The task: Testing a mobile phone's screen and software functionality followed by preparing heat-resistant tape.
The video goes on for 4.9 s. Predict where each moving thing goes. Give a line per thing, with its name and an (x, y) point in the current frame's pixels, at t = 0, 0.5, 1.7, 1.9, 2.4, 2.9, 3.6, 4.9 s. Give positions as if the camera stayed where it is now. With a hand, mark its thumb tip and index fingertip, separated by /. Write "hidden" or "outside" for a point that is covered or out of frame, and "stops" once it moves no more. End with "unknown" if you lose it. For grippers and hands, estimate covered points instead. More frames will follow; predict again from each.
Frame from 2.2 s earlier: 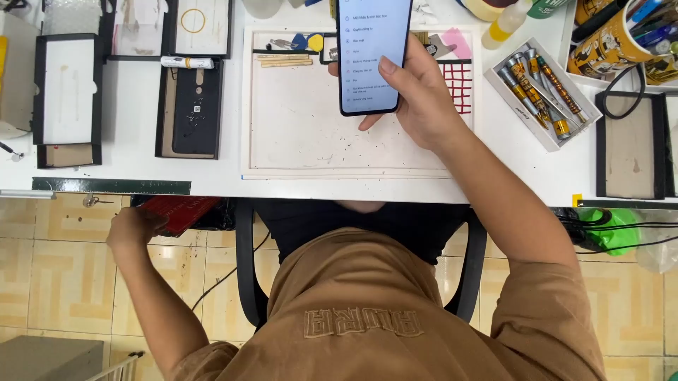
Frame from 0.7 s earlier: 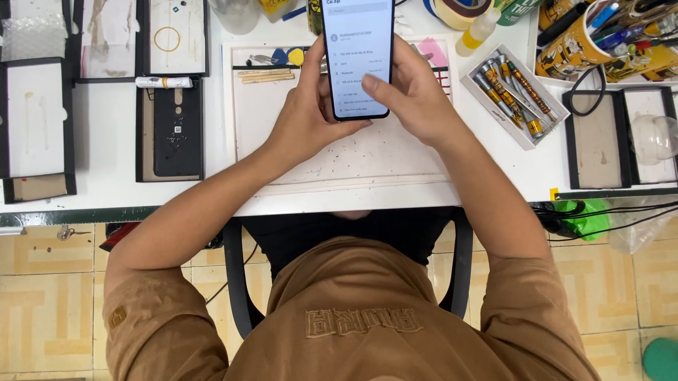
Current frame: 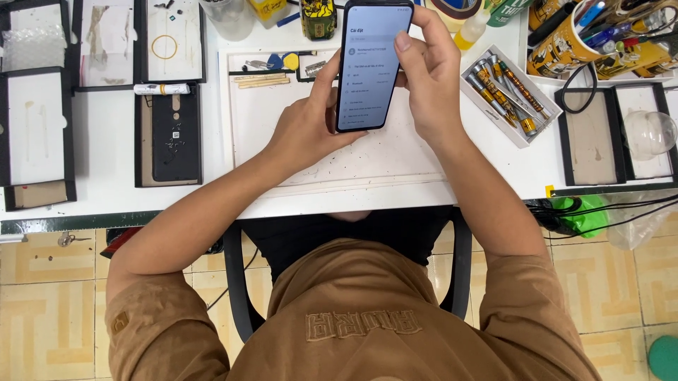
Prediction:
smartphone with back cover removed: (372, 66) (368, 62) (375, 69) (377, 70) (375, 67) (377, 68) (343, 46) (350, 51)
left hand: (369, 133)/(341, 48) (366, 133)/(334, 45) (368, 142)/(341, 55) (367, 143)/(344, 57) (368, 143)/(341, 55) (368, 143)/(344, 55) (357, 121)/(314, 19) (328, 81)/(324, 28)
right hand: (401, 35)/(392, 16) (394, 42)/(398, 5) (416, 43)/(414, 24) (419, 37)/(416, 30) (419, 37)/(412, 25) (429, 28)/(418, 40) (365, 69)/(369, 9) (358, 69)/(380, 3)

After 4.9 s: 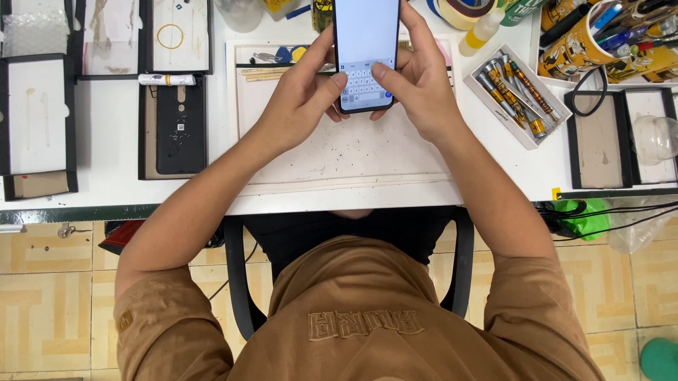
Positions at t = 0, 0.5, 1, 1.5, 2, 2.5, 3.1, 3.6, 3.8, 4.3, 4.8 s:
left hand: (342, 76)/(340, 22) (332, 68)/(334, 17) (330, 66)/(335, 18) (328, 65)/(335, 17) (340, 81)/(335, 16) (336, 74)/(334, 16) (326, 64)/(333, 11) (325, 66)/(329, 12) (327, 68)/(329, 13) (327, 67)/(329, 13) (331, 73)/(334, 15)
right hand: (373, 65)/outside (368, 79)/outside (364, 83)/outside (374, 72)/outside (369, 84)/outside (364, 90)/outside (374, 90)/(394, 2) (371, 91)/(394, 1) (369, 93)/(393, 1) (371, 92)/(393, 0) (375, 85)/(392, 0)

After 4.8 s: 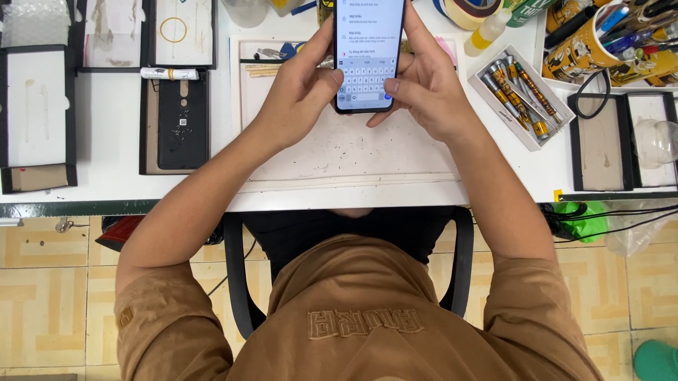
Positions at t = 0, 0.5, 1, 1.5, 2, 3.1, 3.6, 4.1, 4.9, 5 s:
left hand: (338, 69)/(343, 9) (352, 83)/(345, 14) (339, 66)/(343, 10) (339, 69)/(344, 9) (347, 79)/(343, 9) (332, 61)/(338, 8) (329, 58)/(339, 5) (330, 59)/(341, 3) (376, 114)/(341, 5) (372, 116)/(339, 8)
right hand: (382, 82)/outside (373, 72)/outside (365, 99)/outside (375, 84)/outside (378, 83)/outside (385, 80)/outside (377, 93)/outside (384, 85)/outside (381, 78)/outside (380, 76)/outside

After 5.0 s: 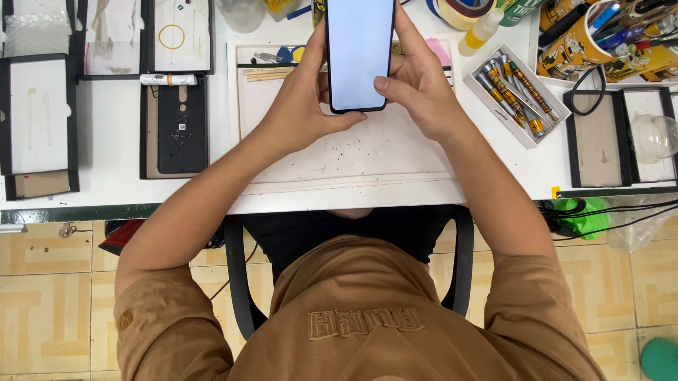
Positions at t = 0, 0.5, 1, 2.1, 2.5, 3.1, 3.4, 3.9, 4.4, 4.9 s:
right hand: (373, 77)/outside (372, 77)/outside (357, 100)/outside (386, 57)/(391, 2) (369, 90)/(386, 2) (377, 75)/(389, 2) (377, 77)/(388, 0) (376, 77)/(388, 3) (374, 81)/(390, 3) (371, 89)/(387, 4)

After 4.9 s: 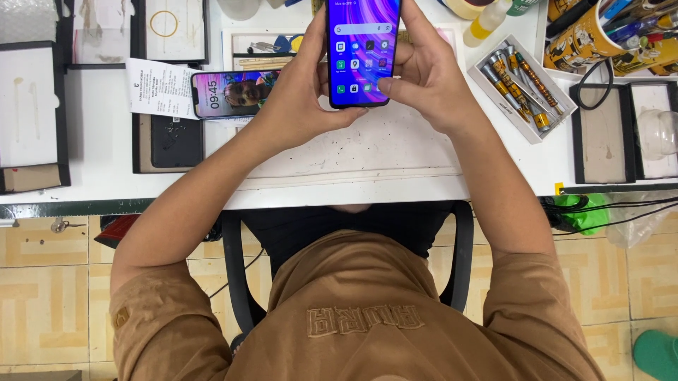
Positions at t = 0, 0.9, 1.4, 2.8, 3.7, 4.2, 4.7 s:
smartphone with back cover removed: (361, 42) (364, 38) (366, 39) (372, 40) (358, 52) (358, 59) (361, 60)
left hand: (372, 111)/(333, 1) (371, 106)/outside (378, 110)/outside (382, 129)/(348, 1) (327, 48)/(333, 8) (327, 49)/(333, 11) (350, 78)/outside
right hand: (374, 80)/outside (405, 53)/outside (410, 40)/outside (401, 62)/outside (380, 57)/(392, 10) (378, 56)/(386, 12) (380, 50)/(376, 8)

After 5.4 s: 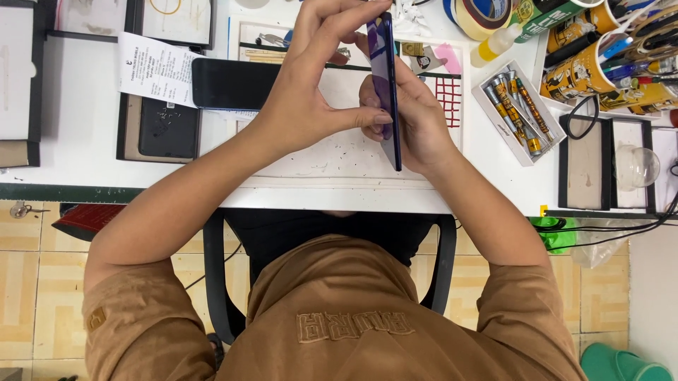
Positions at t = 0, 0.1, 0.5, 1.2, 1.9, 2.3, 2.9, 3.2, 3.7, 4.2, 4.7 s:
smartphone with back cover removed: (387, 87) (386, 87) (383, 91) (389, 53) (392, 54) (392, 55) (392, 53) (392, 53) (394, 51) (397, 47) (400, 49)
left hand: (395, 116)/(377, 7) (396, 116)/(379, 7) (371, 66)/(366, 19) (394, 134)/outside (397, 119)/(356, 3) (397, 120)/(358, 5) (396, 119)/(358, 2) (397, 119)/(358, 2) (399, 121)/(359, 1) (397, 120)/outside (397, 119)/outside
right hand: (381, 85)/(362, 52) (380, 83)/(361, 48) (415, 64)/(349, 85) (436, 57)/(387, 31) (400, 100)/(408, 30) (396, 102)/(406, 28) (409, 89)/(407, 31) (408, 88)/(408, 27) (432, 70)/(408, 27) (439, 68)/(414, 93) (437, 65)/(401, 70)

